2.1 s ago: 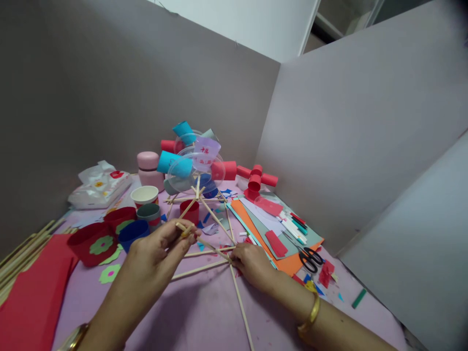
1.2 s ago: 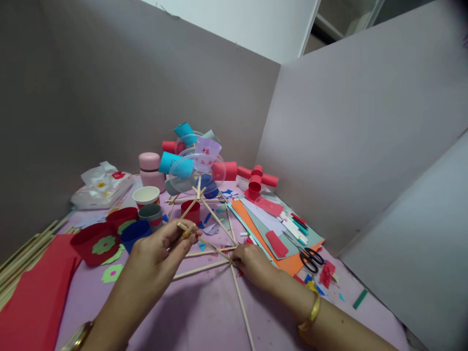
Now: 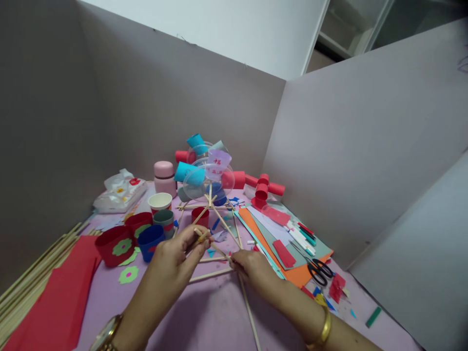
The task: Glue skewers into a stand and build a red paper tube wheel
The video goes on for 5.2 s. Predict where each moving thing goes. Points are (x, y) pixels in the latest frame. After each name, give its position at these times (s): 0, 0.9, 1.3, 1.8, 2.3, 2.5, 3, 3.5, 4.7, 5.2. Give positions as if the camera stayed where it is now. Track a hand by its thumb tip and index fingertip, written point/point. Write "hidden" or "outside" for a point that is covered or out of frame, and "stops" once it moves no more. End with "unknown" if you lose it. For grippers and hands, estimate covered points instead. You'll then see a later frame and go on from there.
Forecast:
left hand: (210, 242)/(210, 246) (209, 244)/(211, 247) (208, 244)/(210, 248) (209, 243)/(211, 246) (206, 249)/(208, 251) (206, 251)/(207, 251) (207, 246)/(208, 236) (160, 255)/(170, 252) (135, 296)/(148, 290) (134, 298)/(146, 294)

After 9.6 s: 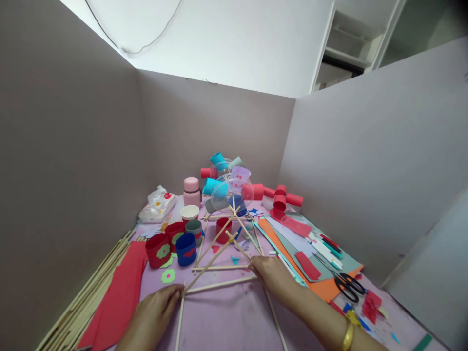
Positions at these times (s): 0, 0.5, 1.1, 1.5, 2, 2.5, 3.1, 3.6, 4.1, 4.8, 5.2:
left hand: (179, 291)/(186, 291) (178, 292)/(185, 291) (178, 292)/(185, 293) (178, 291)/(186, 292) (178, 291)/(185, 291) (178, 292)/(185, 291) (178, 291)/(185, 291) (178, 292)/(186, 293) (180, 286)/(185, 280) (193, 287)/(197, 277) (193, 286)/(197, 278)

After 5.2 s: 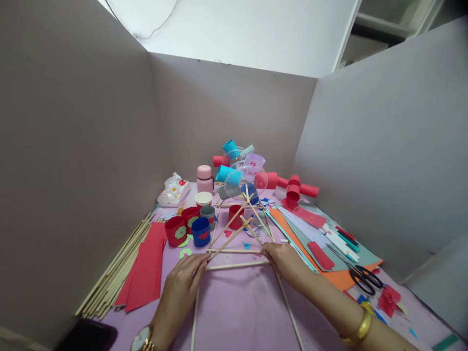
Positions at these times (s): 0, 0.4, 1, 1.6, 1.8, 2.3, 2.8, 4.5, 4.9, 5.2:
yellow hot glue gun: (368, 307) (368, 307) (368, 307) (368, 307) (368, 307) (368, 307) (368, 307) (380, 331) (447, 323) (327, 298)
right hand: (264, 252)/(265, 259) (264, 252)/(265, 260) (265, 251)/(265, 259) (264, 252)/(266, 260) (265, 252)/(266, 259) (264, 251)/(265, 258) (264, 251)/(265, 258) outside/(390, 341) (453, 335)/(417, 326) (325, 320)/(317, 322)

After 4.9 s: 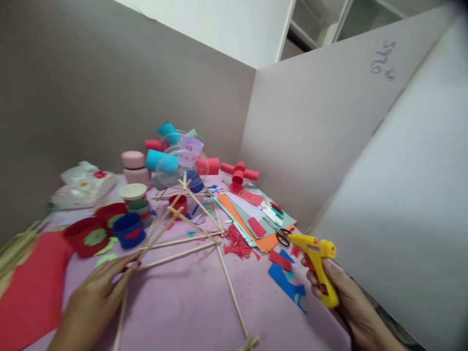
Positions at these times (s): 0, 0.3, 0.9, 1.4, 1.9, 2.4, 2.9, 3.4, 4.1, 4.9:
crossed pair of wooden skewers: (176, 214) (183, 216) (197, 247) (197, 236) (193, 221) (188, 215) (185, 209) stops
yellow hot glue gun: (315, 255) (249, 266) (174, 281) (174, 277) (171, 263) (165, 263) (166, 262) (163, 264) stops
left hand: (136, 270)/(138, 258) (133, 270)/(141, 260) (124, 284)/(137, 271) (132, 277)/(144, 272) (134, 273)/(145, 265) (132, 272)/(140, 264) (134, 270)/(141, 265) (132, 271)/(140, 266) stops
right hand: (317, 262)/(303, 263) (244, 284)/(242, 288) (174, 305)/(169, 305) (171, 302)/(171, 302) (162, 284)/(167, 287) (156, 284)/(160, 285) (157, 284)/(160, 284) (155, 287)/(158, 286) stops

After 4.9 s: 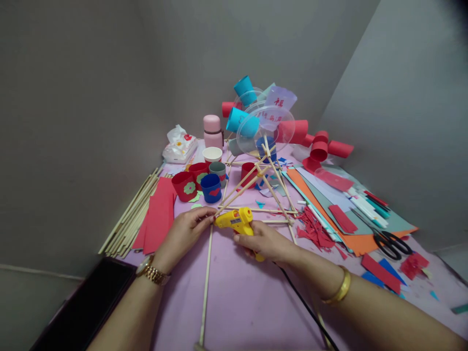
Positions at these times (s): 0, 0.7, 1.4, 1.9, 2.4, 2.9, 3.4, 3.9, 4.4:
yellow hot glue gun: (240, 221) (240, 221) (240, 222) (241, 222) (240, 222) (241, 222) (240, 221) (253, 221) (253, 224)
right hand: (234, 239)/(239, 242) (234, 239)/(240, 243) (237, 240)/(242, 245) (237, 241)/(243, 246) (236, 242)/(242, 246) (237, 240)/(244, 245) (237, 241)/(242, 244) (248, 239)/(248, 238) (265, 233)/(261, 228)

